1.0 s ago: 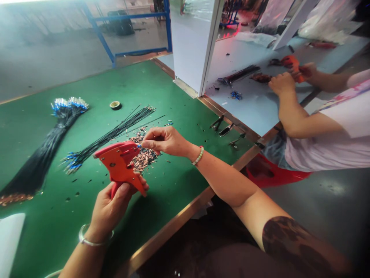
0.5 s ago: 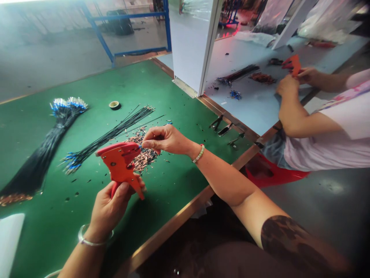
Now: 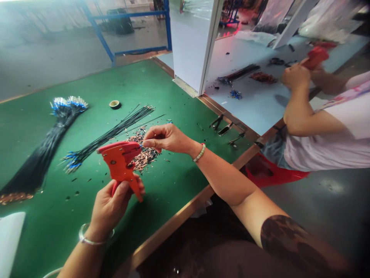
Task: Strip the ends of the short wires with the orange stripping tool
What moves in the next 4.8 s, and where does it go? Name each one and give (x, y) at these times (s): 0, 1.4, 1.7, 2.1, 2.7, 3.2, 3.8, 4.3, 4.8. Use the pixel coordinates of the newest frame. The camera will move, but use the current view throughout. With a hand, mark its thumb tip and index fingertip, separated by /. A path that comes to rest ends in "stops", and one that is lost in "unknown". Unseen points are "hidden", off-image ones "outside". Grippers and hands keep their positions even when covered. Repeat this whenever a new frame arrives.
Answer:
orange wire stripping tool: (121, 164) (114, 162) (123, 162) (125, 162) (125, 162) (109, 164) (87, 169) (105, 164) (134, 121)
short wire piece with blue terminal: (142, 145) (144, 138) (145, 136) (146, 141) (146, 144) (134, 158) hidden hidden (111, 171)
left hand: (128, 181)/(135, 180) (123, 176)/(133, 172) (130, 174)/(138, 172) (130, 173)/(139, 171) (130, 175)/(140, 172) (121, 177)/(128, 165) unknown
right hand: (140, 146)/(146, 146) (142, 140)/(148, 139) (144, 138)/(148, 136) (148, 141)/(152, 143) (148, 144)/(153, 146) (133, 159)/(137, 161) (122, 209)/(112, 184) (132, 205)/(106, 171) (154, 156)/(129, 138)

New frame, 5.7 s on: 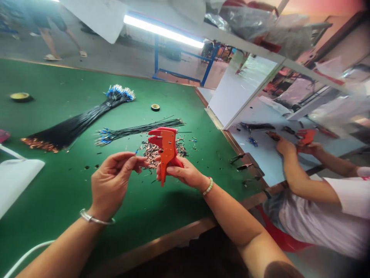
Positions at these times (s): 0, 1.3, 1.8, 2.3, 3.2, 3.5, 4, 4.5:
orange wire stripping tool: (167, 151) (160, 158) (160, 158) (160, 160) (163, 160) (164, 157) (177, 141) (221, 126)
short wire piece with blue terminal: (138, 151) (149, 164) (149, 166) (149, 167) (148, 169) (148, 168) (143, 162) hidden
left hand: (138, 158)/(135, 156) (148, 171)/(150, 172) (148, 171)/(150, 172) (149, 172)/(150, 175) (149, 173)/(151, 177) (149, 172)/(151, 174) (145, 159)/(144, 164) (174, 160)/(169, 161)
right hand: (166, 170)/(157, 162) (156, 181)/(153, 175) (156, 180)/(153, 174) (154, 181)/(154, 176) (154, 180)/(160, 178) (155, 177)/(161, 176) (176, 155)/(168, 149) (217, 131)/(207, 125)

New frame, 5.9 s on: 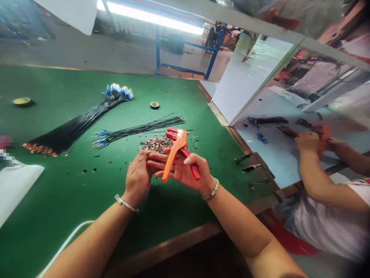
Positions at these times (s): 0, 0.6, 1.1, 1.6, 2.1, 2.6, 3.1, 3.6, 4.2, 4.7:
orange wire stripping tool: (179, 148) (178, 148) (175, 151) (200, 134) (210, 131) (205, 132) stops
left hand: (148, 149)/(156, 155) (162, 155)/(161, 157) (154, 153)/(159, 158) (151, 143)/(145, 137) (158, 137)/(154, 136) (162, 137)/(159, 130) unknown
right hand: (185, 162)/(165, 151) (186, 162)/(166, 151) (181, 170)/(164, 159) (190, 152)/(185, 138) (199, 143)/(196, 131) (194, 146)/(190, 134) (189, 148)/(186, 137) (190, 147)/(187, 136) stops

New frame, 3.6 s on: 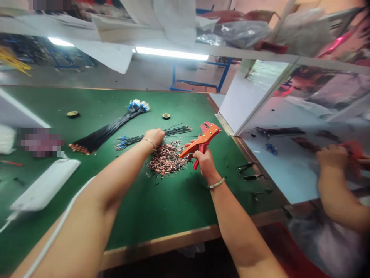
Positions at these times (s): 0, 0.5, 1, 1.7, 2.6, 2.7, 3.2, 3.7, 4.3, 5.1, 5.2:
orange wire stripping tool: (203, 140) (206, 139) (206, 140) (202, 141) (209, 141) (210, 140) (207, 140) (207, 141) (201, 142) (184, 149) (183, 149)
long black wire with blue terminal: (162, 137) (162, 137) (161, 134) (147, 110) (165, 146) (166, 147) (147, 139) (147, 164) (141, 187) (97, 184) (96, 184)
left hand: (167, 142)/(166, 136) (166, 143)/(165, 137) (174, 139)/(173, 133) (161, 115)/(166, 114) (177, 148)/(182, 147) (172, 147)/(177, 146) (151, 145)/(148, 141) (143, 162)/(138, 166) (163, 157)/(165, 155) (150, 156)/(153, 156) (150, 156)/(153, 153)
right hand: (194, 153)/(192, 143) (197, 152)/(195, 142) (195, 153)/(194, 144) (192, 157)/(191, 146) (204, 143)/(203, 141) (205, 142)/(204, 141) (198, 145)/(198, 140) (197, 145)/(198, 140) (187, 153)/(187, 145) (181, 164)/(172, 156) (185, 160)/(172, 156)

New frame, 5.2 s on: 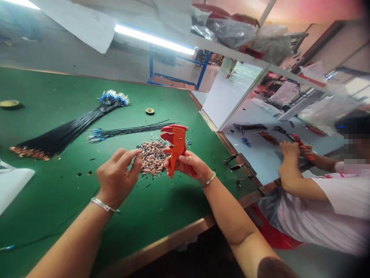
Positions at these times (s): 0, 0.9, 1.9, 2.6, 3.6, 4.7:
orange wire stripping tool: (176, 145) (175, 152) (171, 154) stops
right hand: (180, 157)/(164, 153) (183, 159)/(163, 162) (177, 163)/(165, 170) (171, 160)/(167, 168) (178, 158)/(166, 164) (174, 162)/(166, 168)

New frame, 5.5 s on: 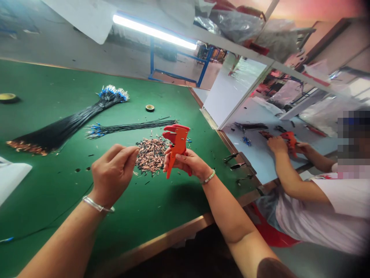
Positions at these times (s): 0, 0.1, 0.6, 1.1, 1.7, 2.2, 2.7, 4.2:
orange wire stripping tool: (177, 145) (181, 147) (173, 153) (171, 155) (170, 155) (166, 153) (159, 189) (165, 197)
long black wire with blue terminal: (86, 193) (87, 192) (86, 187) (87, 185) (87, 183) (94, 180) (91, 181) (106, 184)
left hand: (137, 152)/(140, 150) (137, 153)/(140, 150) (136, 155)/(141, 150) (142, 156)/(145, 152) (142, 156)/(145, 153) (141, 157)/(143, 154) (138, 155)/(141, 149) (160, 164)/(159, 164)
right hand: (177, 156)/(167, 154) (178, 158)/(168, 154) (172, 166)/(161, 164) (171, 168)/(160, 167) (166, 163)/(158, 161) (161, 164)/(158, 163) (168, 199)/(164, 187) (167, 148)/(168, 156)

